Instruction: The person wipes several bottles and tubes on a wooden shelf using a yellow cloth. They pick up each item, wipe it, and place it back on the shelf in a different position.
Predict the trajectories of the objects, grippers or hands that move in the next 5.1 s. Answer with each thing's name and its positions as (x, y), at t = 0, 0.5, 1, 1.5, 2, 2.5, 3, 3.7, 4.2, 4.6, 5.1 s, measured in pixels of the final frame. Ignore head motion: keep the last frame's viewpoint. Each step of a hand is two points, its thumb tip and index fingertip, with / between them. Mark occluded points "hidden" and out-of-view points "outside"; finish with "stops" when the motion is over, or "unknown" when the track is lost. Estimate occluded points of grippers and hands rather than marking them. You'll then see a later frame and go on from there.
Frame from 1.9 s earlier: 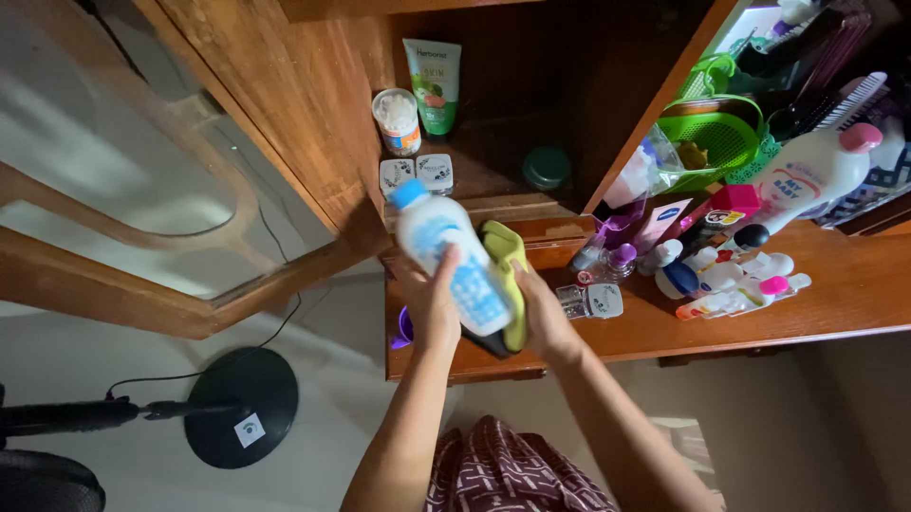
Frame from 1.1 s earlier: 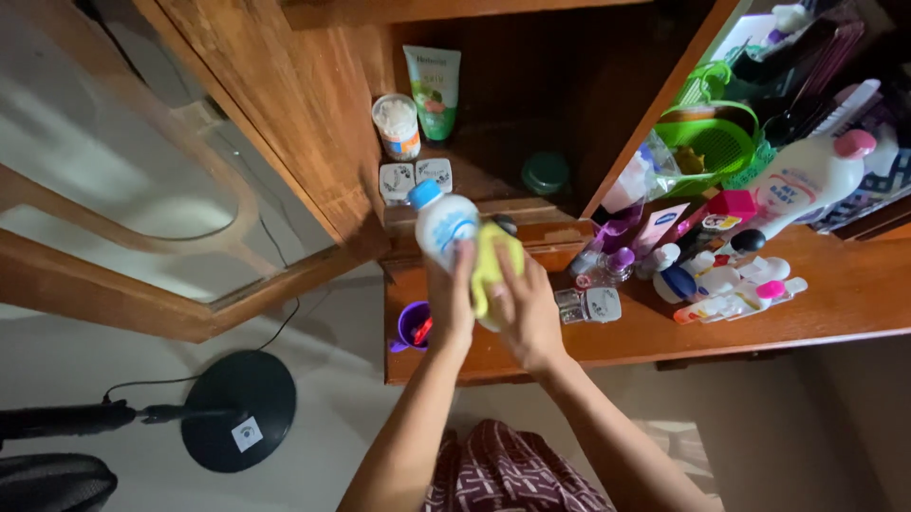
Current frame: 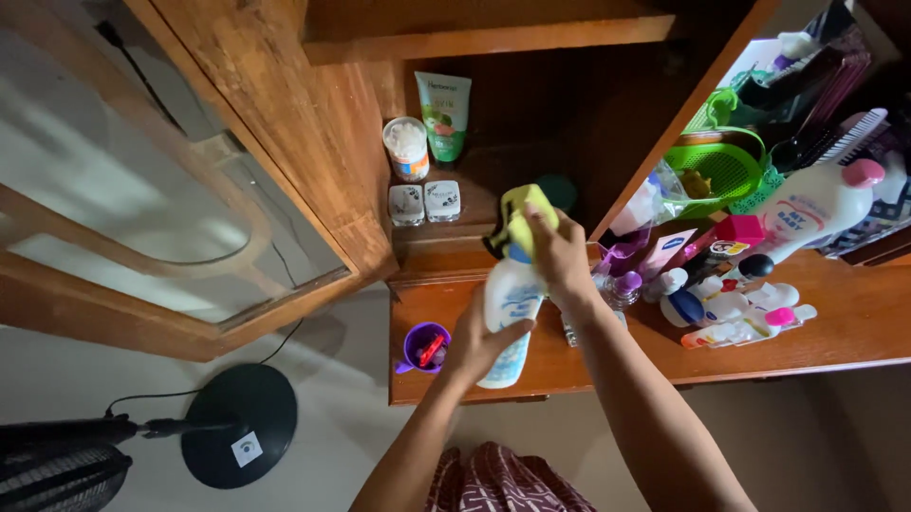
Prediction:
small white baby powder bottle with blue cap: (511, 310) (498, 228) (507, 123) (501, 119) (485, 108) stops
large white baby powder bottle with pink cap: (811, 208) (811, 208) (811, 208) (811, 208) (811, 208) (811, 208) (810, 219) (850, 225) (507, 287) (499, 319) (499, 310)
yellow cloth with dark backing: (522, 218) (521, 296) (516, 183) (510, 168) (512, 185) (768, 265) (833, 239) outside (609, 221) (509, 274) (506, 273)
left hand: (541, 328)/(508, 286) (506, 259)/(482, 230) (453, 240)/(443, 220) (445, 256)/(434, 240) (477, 256)/(472, 241) (652, 303)/(640, 281) (704, 297)/(696, 284) (713, 287)/(699, 223) (555, 310)/(518, 280) (519, 346)/(488, 308) (523, 326)/(492, 303)
right hand: (523, 206)/(518, 216) (513, 276)/(496, 249) (485, 151)/(508, 133) (499, 139)/(509, 139) (516, 160)/(524, 159) (784, 236)/(814, 219) (845, 198)/(862, 192) outside (625, 176)/(612, 157) (508, 275)/(507, 265) (516, 288)/(504, 266)

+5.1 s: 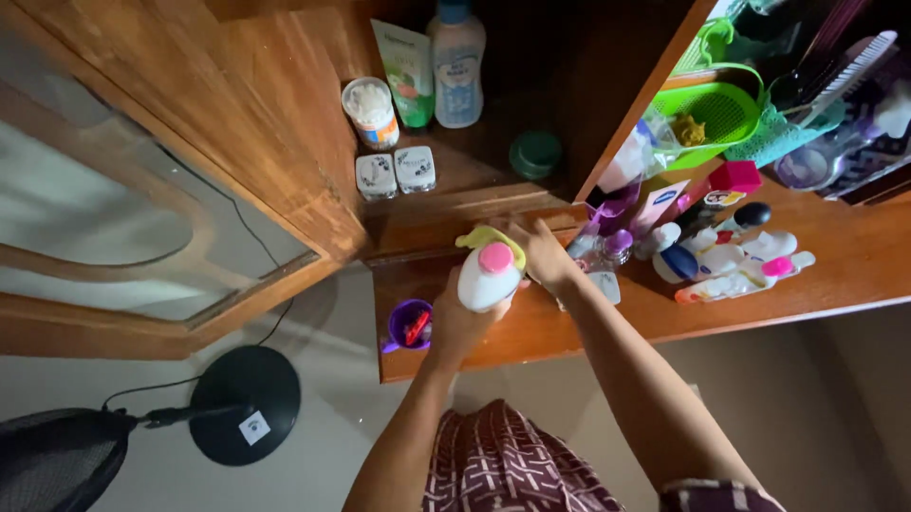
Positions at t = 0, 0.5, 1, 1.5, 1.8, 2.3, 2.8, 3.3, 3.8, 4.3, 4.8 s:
large white baby powder bottle with pink cap: (487, 280) (502, 248) (487, 255) (489, 279) (483, 296) (488, 288) (482, 282) (476, 286) (476, 275) stops
yellow cloth with dark backing: (492, 240) (505, 274) (513, 293) (529, 268) (469, 259) (500, 265) (495, 270) (496, 274) (497, 261) (487, 257) (485, 264)
left hand: (513, 295)/(479, 273) (468, 244)/(474, 249) (496, 280)/(475, 256) (493, 304)/(473, 256) (531, 308)/(485, 235) (518, 286)/(481, 246) (486, 278)/(463, 246) (502, 287)/(464, 274) (491, 274)/(468, 245) (489, 277)/(459, 242) (485, 271)/(459, 237)
right hand: (504, 256)/(491, 233) (458, 302)/(450, 293) (500, 299)/(489, 289) (519, 232)/(492, 249) (475, 275)/(468, 257) (503, 273)/(492, 239) (520, 262)/(487, 230) (513, 274)/(491, 239) (507, 263)/(491, 231) (514, 252)/(495, 215) (506, 254)/(483, 221)

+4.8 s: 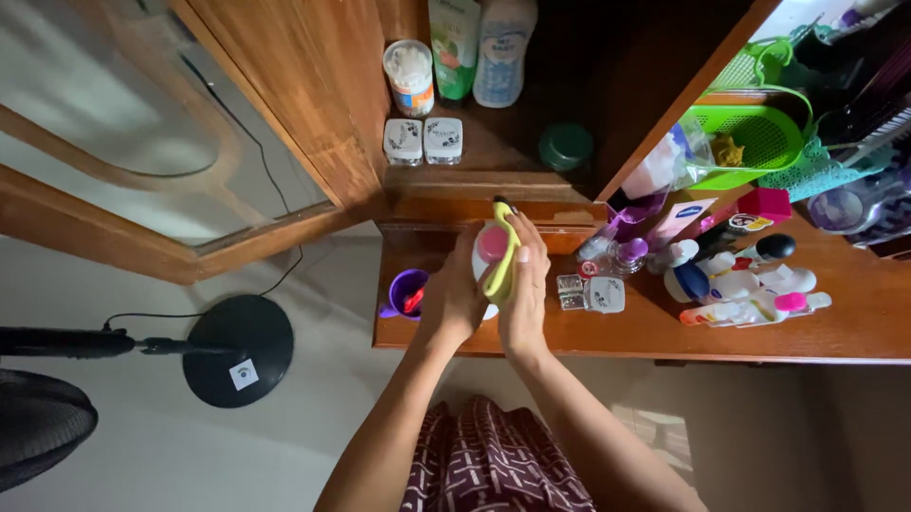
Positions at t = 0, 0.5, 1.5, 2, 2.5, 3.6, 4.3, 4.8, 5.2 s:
large white baby powder bottle with pink cap: (488, 259) (491, 259) (468, 268) (489, 244) (492, 267) (472, 243) (478, 233) (508, 197) (497, 194)
yellow cloth with dark backing: (503, 252) (505, 259) (481, 250) (511, 234) (504, 239) (521, 280) (506, 337) (495, 333) (522, 275)
left hand: (501, 258)/(481, 223) (509, 263)/(490, 228) (506, 299)/(486, 221) (511, 285)/(491, 235) (503, 296)/(491, 255) (477, 207)/(462, 208) (476, 188)/(465, 200) (544, 246)/(502, 208) (512, 241)/(494, 221)
right hand: (525, 244)/(508, 209) (528, 258)/(519, 218) (472, 261)/(485, 216) (463, 257)/(521, 202) (492, 220)/(489, 231) (518, 289)/(526, 253) (539, 274)/(522, 251) (546, 287)/(503, 275) (496, 316)/(505, 268)

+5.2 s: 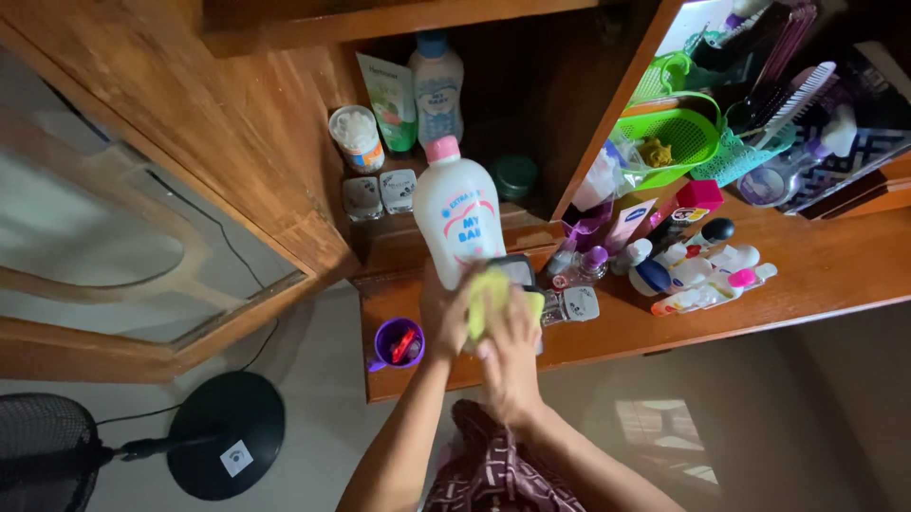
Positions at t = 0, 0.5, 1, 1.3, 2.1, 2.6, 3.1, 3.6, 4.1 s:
large white baby powder bottle with pink cap: (460, 228) (461, 250) (475, 287) (508, 320) (505, 334) (496, 295) (494, 309) (489, 296) (481, 305)
yellow cloth with dark backing: (498, 299) (470, 307) (496, 256) (513, 197) (536, 224) (523, 220) (468, 218) (502, 208) (487, 217)
left hand: (483, 269)/(462, 253) (438, 281)/(454, 270) (473, 288)/(473, 283) (501, 328)/(508, 316) (528, 337)/(491, 306) (514, 303)/(497, 296) (435, 272)/(483, 280) (453, 282)/(473, 284) (468, 294)/(476, 282)
right hand: (483, 342)/(481, 295) (464, 346)/(443, 312) (472, 288)/(481, 237) (525, 204)/(505, 177) (467, 241)/(489, 227) (507, 234)/(535, 188) (455, 258)/(454, 202) (476, 227)/(502, 174) (455, 246)/(484, 183)

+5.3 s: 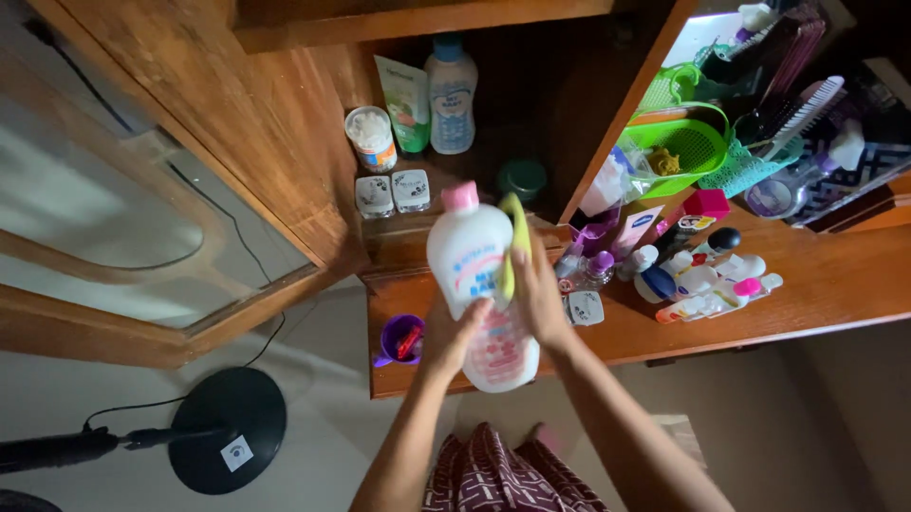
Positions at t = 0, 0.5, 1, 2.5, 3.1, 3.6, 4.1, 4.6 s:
large white baby powder bottle with pink cap: (483, 290) (488, 302) (491, 299) (489, 292) (501, 309) (484, 294) (455, 227) (488, 240)
yellow cloth with dark backing: (515, 242) (508, 268) (506, 264) (497, 258) (505, 231) (488, 226) (525, 289) (497, 177)
left hand: (507, 296)/(483, 275) (508, 336)/(479, 288) (518, 324)/(489, 275) (513, 315)/(485, 265) (466, 258)/(461, 270) (452, 241)/(451, 243) (483, 244)/(445, 232) (480, 250)/(478, 243)
right hand: (510, 244)/(517, 213) (524, 264)/(501, 267) (522, 270)/(509, 256) (500, 241)/(499, 265) (480, 262)/(494, 217) (471, 256)/(472, 203) (486, 295)/(502, 230) (485, 218)/(481, 173)

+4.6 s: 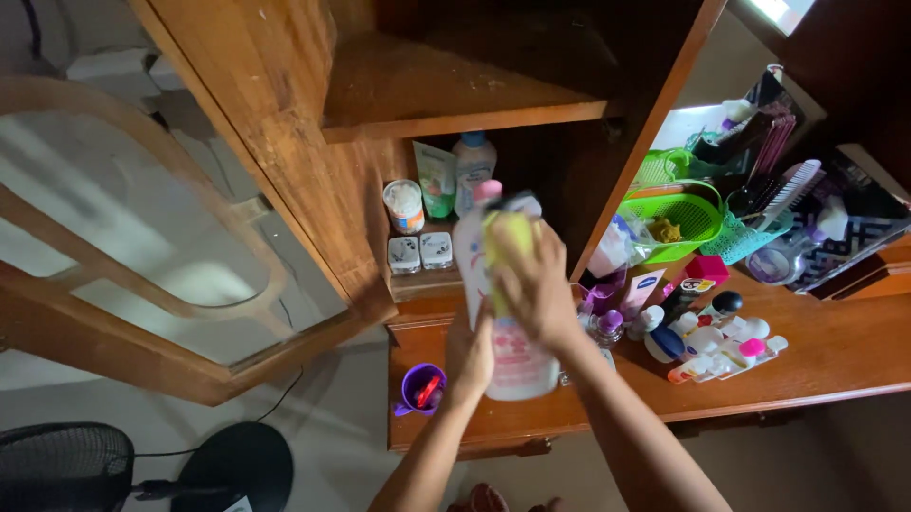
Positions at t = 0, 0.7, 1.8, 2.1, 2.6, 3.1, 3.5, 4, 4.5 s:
small white baby powder bottle with blue cap: (474, 168) (474, 168) (474, 168) (474, 168) (474, 168) (474, 168) (485, 177) (488, 190) (486, 320)
large white baby powder bottle with pink cap: (501, 296) (461, 285) outside outside outside (373, 24) stops
yellow cloth with dark backing: (508, 242) (502, 293) (434, 1) outside outside (519, 207) (550, 297) (562, 251) (488, 272)
left hand: (494, 304)/(492, 300) (454, 306)/(451, 298) (410, 50)/outside (422, 34)/outside (424, 14)/outside (486, 228)/(483, 212) (489, 168)/(474, 159) (492, 188)/(469, 147) (472, 265)/(470, 256)
right hand: (498, 276)/(495, 238) (478, 306)/(493, 256) (408, 56)/outside (416, 49)/outside (401, 51)/outside (517, 236)/(504, 204) (542, 329)/(537, 288) (552, 271)/(576, 226) (488, 249)/(470, 257)

